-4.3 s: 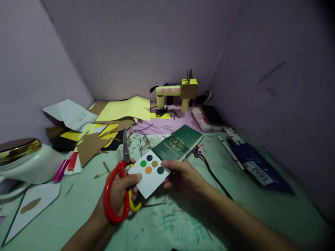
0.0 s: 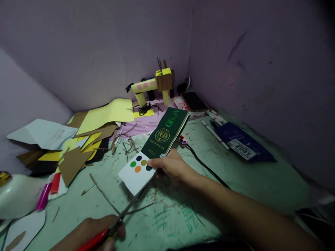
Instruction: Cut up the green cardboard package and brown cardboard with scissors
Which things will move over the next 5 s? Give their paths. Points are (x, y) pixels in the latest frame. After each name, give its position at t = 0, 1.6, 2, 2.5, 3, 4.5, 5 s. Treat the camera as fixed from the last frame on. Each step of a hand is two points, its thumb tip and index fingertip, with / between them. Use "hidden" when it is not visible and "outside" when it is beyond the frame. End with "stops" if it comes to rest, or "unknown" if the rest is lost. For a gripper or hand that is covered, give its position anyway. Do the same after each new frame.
scissors with red and yellow handles: hidden (82, 175) (72, 184) stops
green cardboard package with brown reverse side: (156, 150) (144, 161) (138, 171) (155, 170) (154, 174) (159, 166) (152, 174)
right hand: (147, 163)/(151, 159) (141, 179)/(137, 162) (140, 188)/(133, 175) (143, 153)/(147, 149) (148, 146)/(150, 143) (158, 140)/(160, 139) (145, 154)/(146, 153)

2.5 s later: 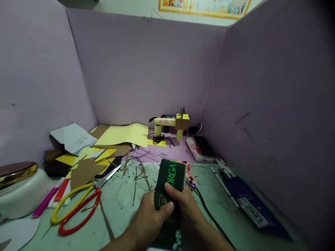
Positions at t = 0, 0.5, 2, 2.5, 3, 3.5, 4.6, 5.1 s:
green cardboard package with brown reverse side: (169, 206) (167, 211) (173, 202) (165, 209) (158, 209) (157, 207) (157, 211) (158, 210)
left hand: (177, 202)/(175, 193) (172, 199)/(169, 199) (163, 220)/(162, 225) (162, 193)/(159, 202) (158, 175)/(158, 174) (159, 177)/(159, 178) (160, 178)/(163, 177) (162, 179)/(163, 179)
right hand: (165, 184)/(164, 180) (168, 179)/(167, 175) (175, 175)/(175, 174) (163, 185)/(161, 185) (158, 196)/(152, 192) (159, 191)/(157, 189) (167, 158)/(161, 170) (168, 159)/(156, 166)

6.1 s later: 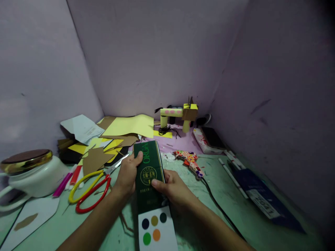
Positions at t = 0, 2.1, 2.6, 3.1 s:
green cardboard package with brown reverse side: (152, 195) (138, 183) (144, 199) (179, 157)
left hand: (147, 151)/(148, 154) (126, 145)/(128, 145) (140, 152)/(142, 151) (157, 161)/(150, 191)
right hand: (149, 184)/(147, 179) (160, 181)/(149, 165) (143, 217)/(129, 217) (176, 154)/(169, 153)

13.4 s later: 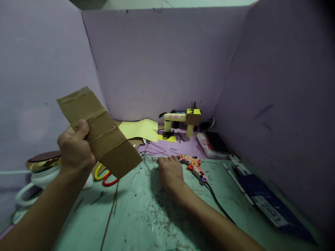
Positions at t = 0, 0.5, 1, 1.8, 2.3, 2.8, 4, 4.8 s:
green cardboard package with brown reverse side: (99, 132) (103, 124) (112, 132) (120, 130) (119, 129) (142, 165) (169, 185) (171, 163)
left hand: (88, 120)/(89, 121) (92, 110)/(92, 113) (100, 114)/(103, 115) (112, 110)/(116, 111) (112, 114)/(117, 115) (141, 143)/(140, 145) (167, 169)/(166, 164) unknown
right hand: (158, 169)/(156, 167) (135, 173)/(133, 170) (134, 154)/(134, 149) unknown

